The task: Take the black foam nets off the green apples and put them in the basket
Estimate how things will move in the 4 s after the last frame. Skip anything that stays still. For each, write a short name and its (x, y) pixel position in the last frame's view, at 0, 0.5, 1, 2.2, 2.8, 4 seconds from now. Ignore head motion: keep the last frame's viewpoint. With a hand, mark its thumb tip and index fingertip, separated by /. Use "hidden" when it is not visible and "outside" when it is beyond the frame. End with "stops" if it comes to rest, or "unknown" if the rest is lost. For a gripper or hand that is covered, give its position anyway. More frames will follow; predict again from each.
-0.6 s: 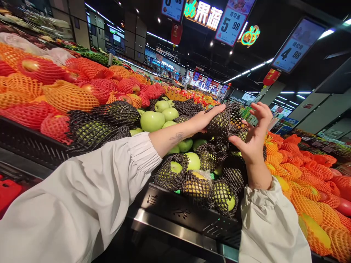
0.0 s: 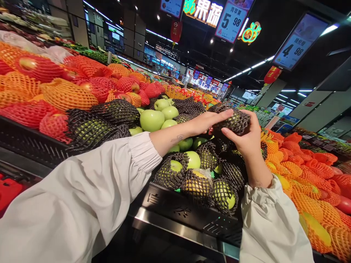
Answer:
green apple in black foam net: (233, 123) (236, 126) (230, 116) (248, 117) (232, 125) hidden
left hand: (236, 114)/(225, 127) (225, 136)/(235, 104) (231, 122)/(224, 109) (200, 103)/(195, 111) (192, 94)/(196, 89) (204, 110)/(211, 108)
right hand: (221, 130)/(236, 112) (252, 113)/(231, 112) (239, 126)/(240, 103) (244, 121)/(261, 115) (226, 133)/(238, 113) (218, 133)/(217, 121)

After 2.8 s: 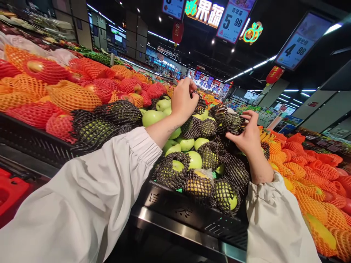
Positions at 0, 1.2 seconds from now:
left hand: (193, 95)/(198, 89) (206, 111)/(212, 108)
right hand: (227, 133)/(240, 113) (219, 134)/(218, 121)

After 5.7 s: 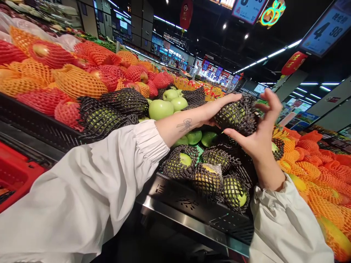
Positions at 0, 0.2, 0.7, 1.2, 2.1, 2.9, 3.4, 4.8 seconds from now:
green apple in black foam net: (236, 117) (236, 119) (248, 118) (249, 116) (199, 146) stops
left hand: (248, 98)/(241, 113) (251, 110)/(240, 117) (242, 116)/(232, 112) (239, 117)/(233, 112) (210, 96)/(212, 98) (206, 122)/(198, 107) (199, 126)/(199, 105) (230, 118)/(247, 108)
right hand: (224, 131)/(262, 90) (220, 131)/(241, 98) (231, 123)/(248, 108) (267, 106)/(251, 107) (200, 159)/(195, 132) (226, 121)/(221, 118) (227, 119)/(228, 118) unknown

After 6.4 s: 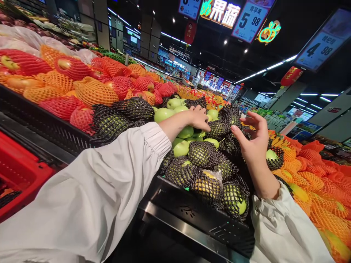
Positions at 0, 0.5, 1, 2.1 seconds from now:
right hand: (231, 128)/(246, 114) (231, 128)/(244, 115) (234, 127)/(250, 114) (231, 128)/(234, 121)

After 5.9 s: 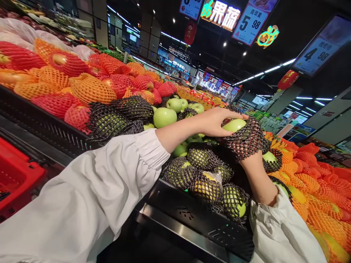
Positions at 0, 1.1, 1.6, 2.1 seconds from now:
green apple in black foam net: (241, 136) (237, 137) (237, 112) (194, 86)
left hand: (231, 133)/(246, 123) (239, 137)/(231, 136) (234, 90)/(243, 109) (206, 76)/(194, 79)
right hand: (225, 134)/(237, 123) (220, 136)/(223, 125) (236, 134)/(255, 114) (234, 130)/(256, 112)

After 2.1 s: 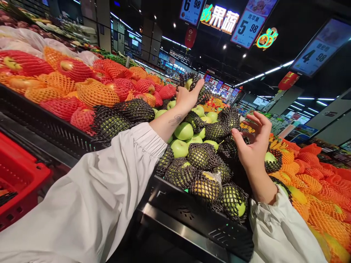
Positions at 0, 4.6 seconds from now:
right hand: (233, 131)/(254, 114) (244, 116)/(239, 115)

